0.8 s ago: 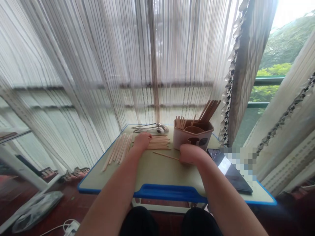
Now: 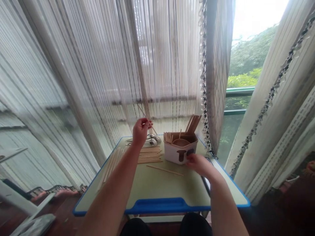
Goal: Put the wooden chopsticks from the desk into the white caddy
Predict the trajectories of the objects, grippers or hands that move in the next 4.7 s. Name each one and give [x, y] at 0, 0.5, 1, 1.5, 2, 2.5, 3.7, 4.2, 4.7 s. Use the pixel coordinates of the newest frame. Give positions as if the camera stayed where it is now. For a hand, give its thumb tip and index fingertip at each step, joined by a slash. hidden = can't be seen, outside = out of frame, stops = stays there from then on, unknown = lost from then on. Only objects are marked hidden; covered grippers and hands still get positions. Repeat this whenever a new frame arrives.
light wooden chopstick: [165, 170] [165, 170] [165, 170] [165, 170] [165, 170] [163, 170] [170, 166] stops
light wooden chopstick: [148, 121] [169, 120] [172, 127] [174, 132] [172, 138] hidden hidden hidden hidden
left hand: [149, 121]/[149, 121] [171, 122]/[168, 119] [175, 128]/[172, 127] [177, 128]/[175, 133] [177, 131]/[175, 136] [150, 133]/[150, 133] [150, 161]/[153, 159] [151, 160]/[153, 160] [155, 163]/[156, 163]
right hand: [188, 163]/[187, 161] [198, 153]/[197, 154] [195, 152]/[194, 152] [189, 156]/[190, 157] [185, 162]/[185, 161] [177, 172]/[176, 171] [180, 167]/[179, 165] [181, 165]/[182, 161] [180, 165]/[179, 162]

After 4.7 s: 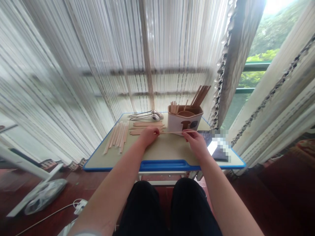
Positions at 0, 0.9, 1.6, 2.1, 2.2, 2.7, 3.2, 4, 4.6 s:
light wooden chopstick: [177, 132] [215, 82] [179, 106] [175, 108] hidden hidden hidden hidden hidden
light wooden chopstick: hidden hidden hidden hidden hidden [149, 133] [151, 134] [151, 135] [160, 119]
left hand: [158, 134]/[159, 134] [157, 128]/[158, 126] [155, 126]/[156, 125] [153, 126]/[154, 124] [150, 124]/[151, 122] [136, 124]/[136, 122] [139, 128]/[139, 126] [137, 126]/[137, 124] [145, 125]/[148, 124]
right hand: [184, 133]/[183, 131] [211, 85]/[205, 89] [179, 109]/[178, 112] [180, 108]/[177, 106] [180, 107]/[179, 101] [159, 133]/[158, 135] [160, 134]/[160, 134] [161, 133]/[161, 135] [169, 115]/[168, 116]

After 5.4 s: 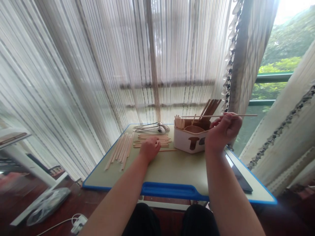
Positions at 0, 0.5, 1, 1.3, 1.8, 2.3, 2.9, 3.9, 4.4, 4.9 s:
light wooden chopstick: [219, 116] [190, 123] [187, 123] [184, 125] [184, 125] hidden hidden hidden hidden hidden
light wooden chopstick: [165, 151] [165, 151] [165, 151] [165, 151] [165, 151] [155, 151] [156, 147] [203, 120] [182, 124] [181, 124]
left hand: [159, 143]/[159, 140] [158, 143]/[158, 138] [157, 142]/[157, 138] [157, 142]/[158, 138] [156, 142]/[158, 139] [143, 138]/[143, 133] [135, 136]/[133, 134] [147, 139]/[147, 136] stops
right hand: [230, 117]/[222, 115] [190, 119]/[189, 121] [188, 120]/[186, 118] [186, 123]/[184, 121] [188, 123]/[185, 120] [165, 148]/[164, 148] [167, 147]/[164, 147] [215, 113]/[206, 114] [185, 124]/[182, 123] [180, 127]/[180, 122]

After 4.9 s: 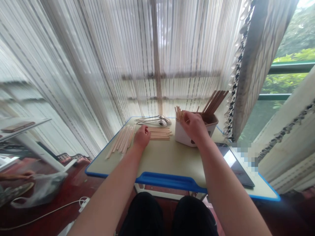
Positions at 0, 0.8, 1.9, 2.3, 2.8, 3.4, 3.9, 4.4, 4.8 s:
light wooden chopstick: [159, 140] [154, 140] [188, 106] [203, 111] [189, 116] hidden hidden hidden hidden
left hand: [148, 132]/[148, 128] [144, 134]/[143, 133] [145, 134]/[145, 135] [145, 134]/[145, 134] [145, 134]/[145, 134] [145, 135]/[145, 134] [144, 134]/[145, 133] [144, 135]/[145, 134] [141, 134]/[144, 133]
right hand: [182, 119]/[181, 114] [163, 142]/[162, 141] [193, 122]/[187, 117] [210, 108]/[206, 106] [190, 114]/[186, 115] [173, 126]/[172, 120] [164, 143]/[160, 141] [166, 141]/[165, 143] [169, 141]/[168, 141]

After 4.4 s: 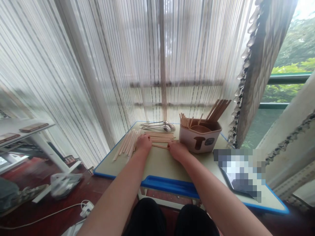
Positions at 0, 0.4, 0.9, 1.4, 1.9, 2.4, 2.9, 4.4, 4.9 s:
light wooden chopstick: [160, 147] [162, 147] [167, 136] [212, 105] [190, 121] hidden hidden hidden hidden
light wooden chopstick: hidden hidden [160, 147] [160, 147] [160, 147] [160, 147] [159, 147] [168, 139] [228, 114]
left hand: [149, 139]/[150, 139] [146, 138]/[149, 137] [147, 137]/[149, 135] [154, 136]/[156, 134] [155, 136]/[154, 134] [155, 136]/[154, 135] [149, 132]/[148, 130] [157, 137]/[157, 142] [158, 137]/[158, 140]
right hand: [170, 147]/[169, 148] [173, 146]/[172, 146] [167, 143]/[162, 138] [218, 102]/[210, 104] [187, 112]/[190, 119] [195, 110]/[193, 107] [169, 151]/[169, 152] [176, 136]/[175, 138] [251, 115]/[235, 117]

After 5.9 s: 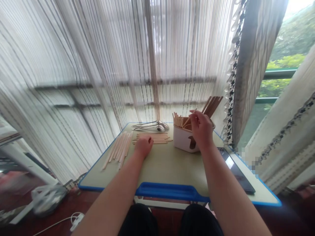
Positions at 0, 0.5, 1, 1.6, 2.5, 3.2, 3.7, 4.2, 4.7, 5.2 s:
light wooden chopstick: hidden hidden hidden [154, 144] [160, 149] [161, 151] [168, 126] [211, 112] [188, 121] [181, 122]
left hand: [152, 138]/[151, 142] [152, 139]/[151, 142] [152, 139]/[151, 142] [145, 140]/[144, 139] [144, 140]/[143, 141] [144, 138]/[143, 139] [138, 133]/[138, 133] [141, 134]/[141, 135] [148, 136]/[147, 137] [149, 138]/[149, 140]
right hand: [192, 116]/[189, 112] [184, 122]/[181, 121] [182, 125]/[181, 125] [163, 142]/[159, 139] [174, 149]/[173, 149] [174, 155]/[174, 156] [179, 133]/[175, 131] [215, 114]/[213, 111] [191, 116]/[186, 117] [185, 122]/[185, 120]

